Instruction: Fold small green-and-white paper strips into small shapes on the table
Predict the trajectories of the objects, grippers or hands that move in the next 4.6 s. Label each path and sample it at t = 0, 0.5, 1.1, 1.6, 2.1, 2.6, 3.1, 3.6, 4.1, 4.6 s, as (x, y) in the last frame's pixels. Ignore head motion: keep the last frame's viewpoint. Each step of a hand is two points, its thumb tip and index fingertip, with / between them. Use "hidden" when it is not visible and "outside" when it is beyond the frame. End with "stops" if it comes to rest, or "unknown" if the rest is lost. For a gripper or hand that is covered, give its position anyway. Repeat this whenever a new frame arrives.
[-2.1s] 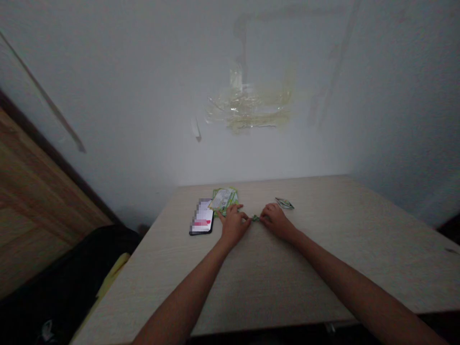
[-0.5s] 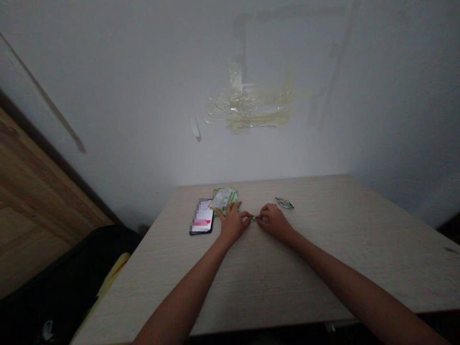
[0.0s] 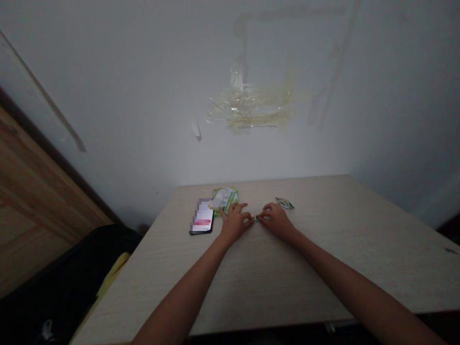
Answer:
right hand: (260, 218)/(259, 217) (261, 217)/(258, 215) (260, 219)/(259, 218) (262, 216)/(261, 214) (262, 219)/(258, 218) (260, 224)/(255, 224) (260, 228)/(257, 230) (260, 228)/(255, 230) (262, 220)/(258, 211) (264, 219)/(261, 215)

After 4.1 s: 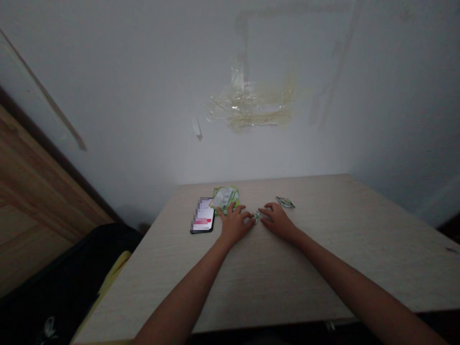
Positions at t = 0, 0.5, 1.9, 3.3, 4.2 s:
right hand: (263, 219)/(258, 210) (264, 218)/(261, 214) (260, 216)/(258, 208) (262, 223)/(259, 225) (259, 222)/(258, 219)

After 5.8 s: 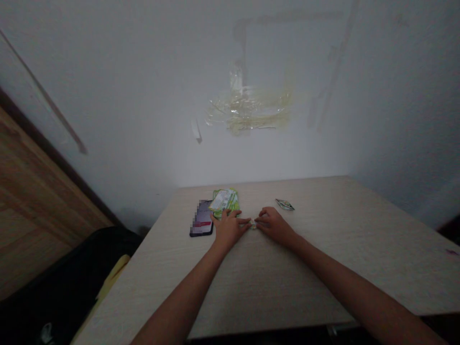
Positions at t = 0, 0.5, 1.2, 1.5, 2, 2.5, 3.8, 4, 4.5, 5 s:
left hand: (251, 225)/(251, 221) (251, 225)/(254, 222) (251, 226)/(252, 221) (252, 227)/(251, 221) (252, 226)/(251, 221) (251, 222)/(251, 221) (249, 216)/(249, 216) (249, 216)/(249, 216) stops
right hand: (258, 225)/(255, 222) (257, 225)/(254, 224) (258, 225)/(256, 223) (258, 225)/(257, 222) (257, 226)/(256, 220) (260, 223)/(257, 218) (262, 216)/(262, 217) (263, 215)/(263, 216) (264, 214)/(264, 215) (265, 212)/(265, 213)

